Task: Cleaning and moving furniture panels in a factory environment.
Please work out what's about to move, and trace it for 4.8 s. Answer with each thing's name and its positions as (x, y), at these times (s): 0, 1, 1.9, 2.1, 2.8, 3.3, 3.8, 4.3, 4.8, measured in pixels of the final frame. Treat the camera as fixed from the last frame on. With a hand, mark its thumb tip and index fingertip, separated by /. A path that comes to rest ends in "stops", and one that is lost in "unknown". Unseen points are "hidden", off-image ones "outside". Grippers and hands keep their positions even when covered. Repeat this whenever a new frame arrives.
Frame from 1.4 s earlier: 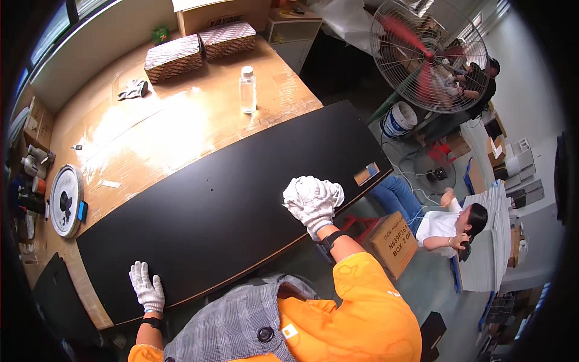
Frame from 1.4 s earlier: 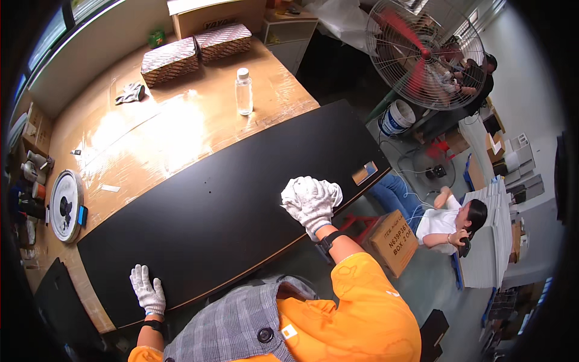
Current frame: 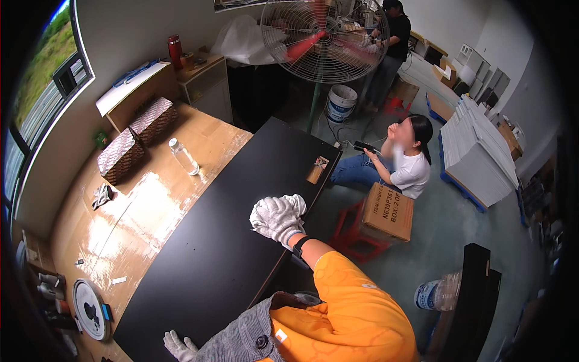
white cleaning rag: (283, 209) (278, 196) (281, 146) (282, 146) (286, 147) (239, 192) (238, 220) (227, 228) (195, 272)
small metal scraper blade: (119, 281) (119, 281) (119, 281) (119, 281) (119, 281) (119, 281) (119, 281) (128, 284) (131, 252)
left hand: (183, 340)/(169, 331) (188, 325)/(173, 317) (211, 262)/(196, 252) unknown
right hand: (259, 223)/(263, 211) (254, 207)/(259, 193) (262, 146)/(265, 140) (264, 145)/(267, 140) (265, 140)/(268, 137) (230, 211)/(226, 202) (240, 249)/(227, 240) (222, 254)/(210, 244) (187, 261)/(184, 250)

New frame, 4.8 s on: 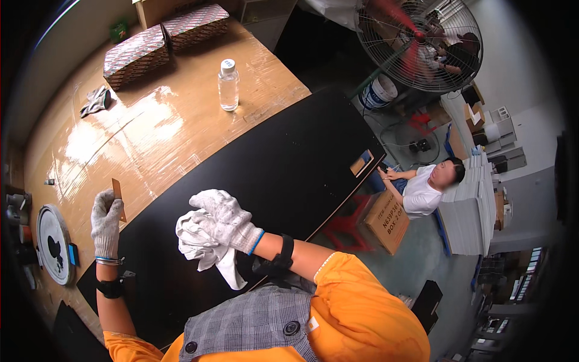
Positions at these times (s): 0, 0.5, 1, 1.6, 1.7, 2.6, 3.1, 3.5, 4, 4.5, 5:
white cleaning rag: (201, 239) (210, 240) (216, 229) (302, 176) (305, 175) (330, 165) stops
small metal scraper blade: (118, 193) (248, 203) (357, 174) (367, 169) (367, 170) (379, 154) stops
left hand: (118, 203)/(115, 196) (235, 224)/(234, 205) (207, 210)/(193, 195) (299, 165)/(294, 152) (300, 164)/(295, 152) (326, 157)/(323, 146) stops
right hand: (195, 223)/(192, 206) (244, 212)/(239, 212) (357, 179)/(354, 175) (369, 176)/(367, 166) (369, 177)/(367, 167) (381, 151)/(381, 152) (374, 149)/(379, 151) stops

